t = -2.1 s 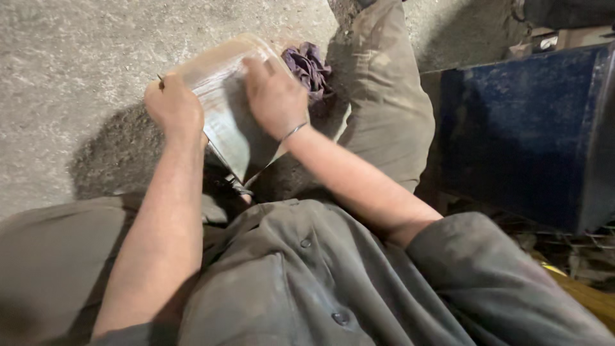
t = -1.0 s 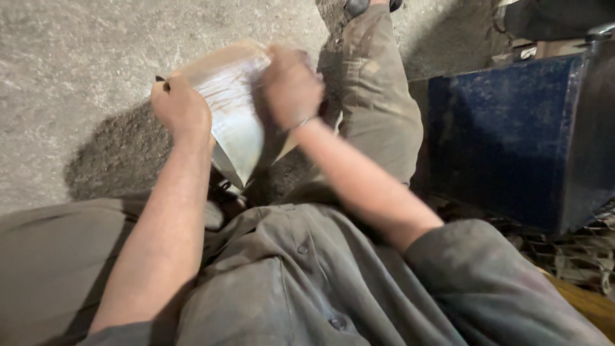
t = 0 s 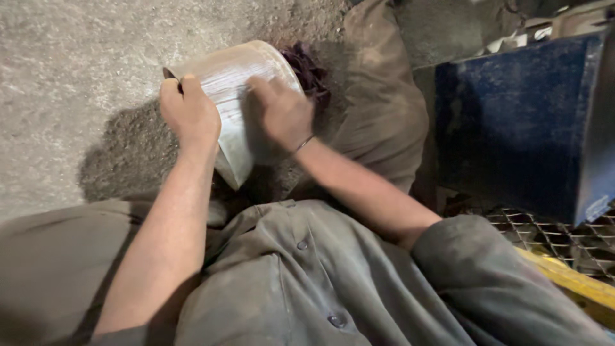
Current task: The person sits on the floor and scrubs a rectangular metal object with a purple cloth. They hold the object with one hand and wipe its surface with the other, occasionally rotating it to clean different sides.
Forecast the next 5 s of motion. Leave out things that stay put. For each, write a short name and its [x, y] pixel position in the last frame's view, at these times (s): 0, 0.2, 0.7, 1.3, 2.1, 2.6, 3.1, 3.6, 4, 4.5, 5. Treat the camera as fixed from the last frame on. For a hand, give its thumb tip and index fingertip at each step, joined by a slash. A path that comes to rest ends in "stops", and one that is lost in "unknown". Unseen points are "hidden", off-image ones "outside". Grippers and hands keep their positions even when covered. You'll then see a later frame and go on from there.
curved metal cover: [238, 106] [251, 107] [247, 111] [256, 115] [267, 132] [252, 124] [247, 124] [239, 129] [244, 135] [246, 140] [243, 134]
brown sandpaper piece: hidden hidden hidden [303, 99] [329, 124] hidden hidden hidden hidden hidden hidden
left hand: [188, 75]/[192, 88] [191, 77]/[193, 90] [191, 71]/[194, 76] [240, 80]/[202, 63] [246, 82]/[230, 80] [214, 94]/[198, 89] [198, 85]/[188, 101] [188, 82]/[180, 97] [189, 85]/[181, 96] [189, 86]/[182, 94] [189, 84]/[183, 89]
right hand: [266, 92]/[256, 83] [297, 44]/[296, 38] [297, 56]/[297, 48] [308, 65]/[306, 67] [325, 106]/[315, 101] [286, 140]/[284, 132] [277, 160]/[279, 125] [261, 134]/[259, 96] [240, 125]/[247, 77] [233, 140]/[240, 84] [229, 133]/[231, 73]

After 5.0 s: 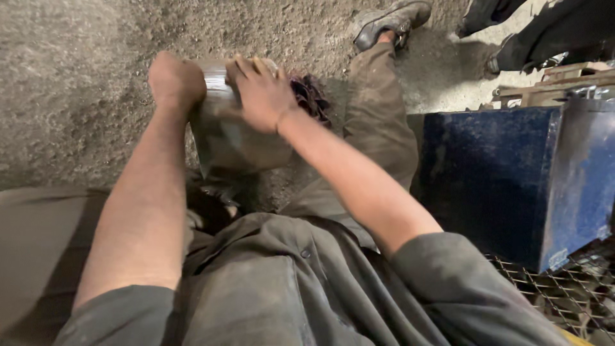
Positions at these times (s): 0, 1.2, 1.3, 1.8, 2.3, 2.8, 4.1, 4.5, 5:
curved metal cover: [231, 125] [232, 128] [233, 127] [232, 130] [236, 132] [252, 137] [282, 152] [279, 148] [269, 150]
brown sandpaper piece: hidden hidden hidden hidden hidden [304, 98] [316, 141] [320, 141] [299, 112]
left hand: [189, 66]/[182, 71] [203, 69]/[194, 78] [203, 68]/[197, 80] [208, 69]/[199, 78] [211, 70]/[204, 79] [216, 84]/[201, 74] [263, 112]/[246, 115] [241, 148]/[250, 152] [223, 121]/[230, 128]
right hand: [219, 111]/[232, 59] [255, 170]/[278, 117] [255, 190]/[274, 135] [260, 187]/[280, 132] [260, 177]/[287, 128] [315, 97]/[312, 93] [329, 130]/[327, 123] [330, 130]/[325, 126] [315, 101]/[313, 99]

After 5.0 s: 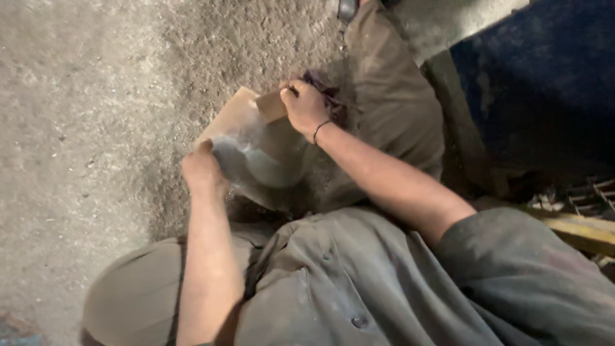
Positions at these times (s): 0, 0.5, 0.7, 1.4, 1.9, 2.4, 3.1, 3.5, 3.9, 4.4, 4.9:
curved metal cover: [258, 149] [241, 113] [241, 99] [236, 97] [227, 100] [225, 110] [232, 103] [230, 107] stops
brown sandpaper piece: [272, 106] [276, 81] [270, 71] [267, 65] [246, 97] hidden hidden hidden hidden hidden hidden
left hand: [205, 136]/[216, 139] [200, 90]/[175, 98] [196, 70]/[173, 65] [194, 69]/[177, 68] [200, 63]/[185, 56] [207, 60]/[191, 51] [209, 52]/[185, 67] [210, 55]/[189, 67] [214, 62]/[194, 58] [211, 56]/[196, 57] [211, 55]/[196, 61]
right hand: [284, 91]/[283, 88] [280, 85]/[288, 64] [272, 80]/[274, 44] [266, 64]/[273, 36] [252, 108]/[243, 104] [239, 101]/[221, 85] [273, 112]/[250, 101] [253, 107]/[239, 94] [255, 112]/[234, 96] [261, 118]/[240, 103] [266, 125]/[246, 115]

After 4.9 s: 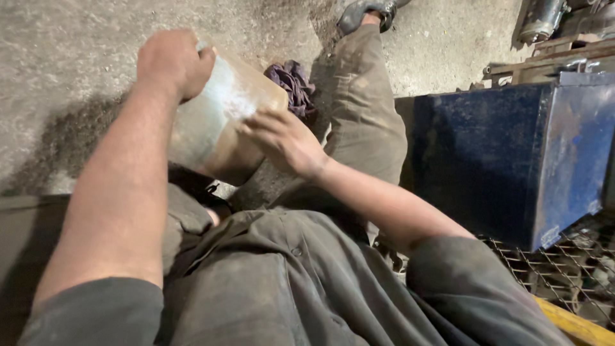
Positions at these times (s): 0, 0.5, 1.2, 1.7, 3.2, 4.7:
curved metal cover: [221, 115] [230, 111] [227, 110] [228, 112] [243, 110] [239, 112]
right hand: [260, 142]/[241, 127] [275, 149]/[260, 132] [262, 141]/[242, 123] [263, 140]/[244, 123] [267, 91]/[260, 82] [264, 74]/[259, 71]

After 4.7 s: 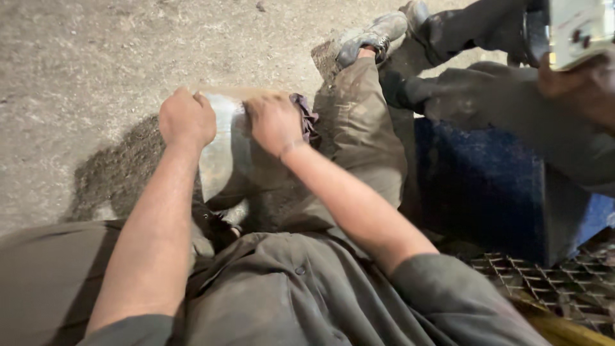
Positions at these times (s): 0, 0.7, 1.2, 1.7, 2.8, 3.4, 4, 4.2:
curved metal cover: [235, 146] [237, 139] [239, 140] [245, 137] [237, 133] [242, 137] [243, 167] [239, 167]
left hand: [199, 94]/[190, 103] [196, 89]/[191, 99] [201, 93]/[193, 102] [207, 94]/[197, 101] [208, 96]/[198, 104] [210, 105]/[198, 111] [208, 128]/[198, 141] [211, 121]/[199, 130]
right hand: [255, 111]/[251, 108] [254, 110]/[244, 100] [252, 94]/[247, 89] [253, 84]/[258, 89] [261, 116]/[255, 104] [269, 169]/[256, 148] [281, 191]/[268, 173] [262, 132]/[254, 123]

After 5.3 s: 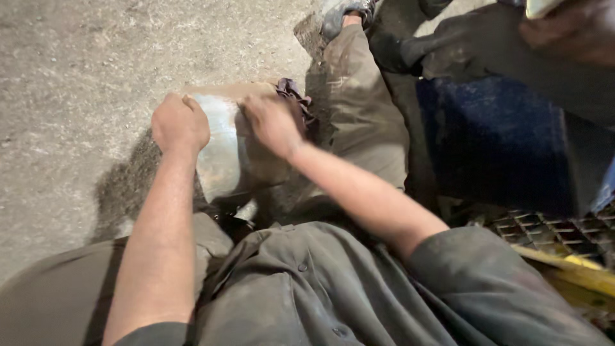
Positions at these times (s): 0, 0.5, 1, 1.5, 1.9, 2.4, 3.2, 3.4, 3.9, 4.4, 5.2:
curved metal cover: [234, 142] [232, 139] [239, 133] [239, 133] [233, 136] [226, 137] [237, 117] [242, 138] [243, 137] [242, 137] [246, 116]
left hand: [189, 98]/[183, 108] [191, 90]/[186, 100] [192, 93]/[188, 103] [192, 93]/[188, 101] [192, 91]/[188, 101] [193, 93]/[190, 102] [201, 99]/[194, 107] [203, 103]/[196, 112] [205, 106]/[196, 112] [205, 108]/[203, 120] [208, 111]/[205, 119]
right hand: [255, 113]/[240, 96] [264, 127]/[246, 109] [279, 160]/[264, 143] [265, 154]/[254, 139] [258, 129]/[237, 109] [246, 109]/[232, 93] [253, 137]/[241, 120] [236, 87]/[237, 90] [239, 87]/[242, 93] [232, 84]/[236, 89] [226, 111]/[220, 103]

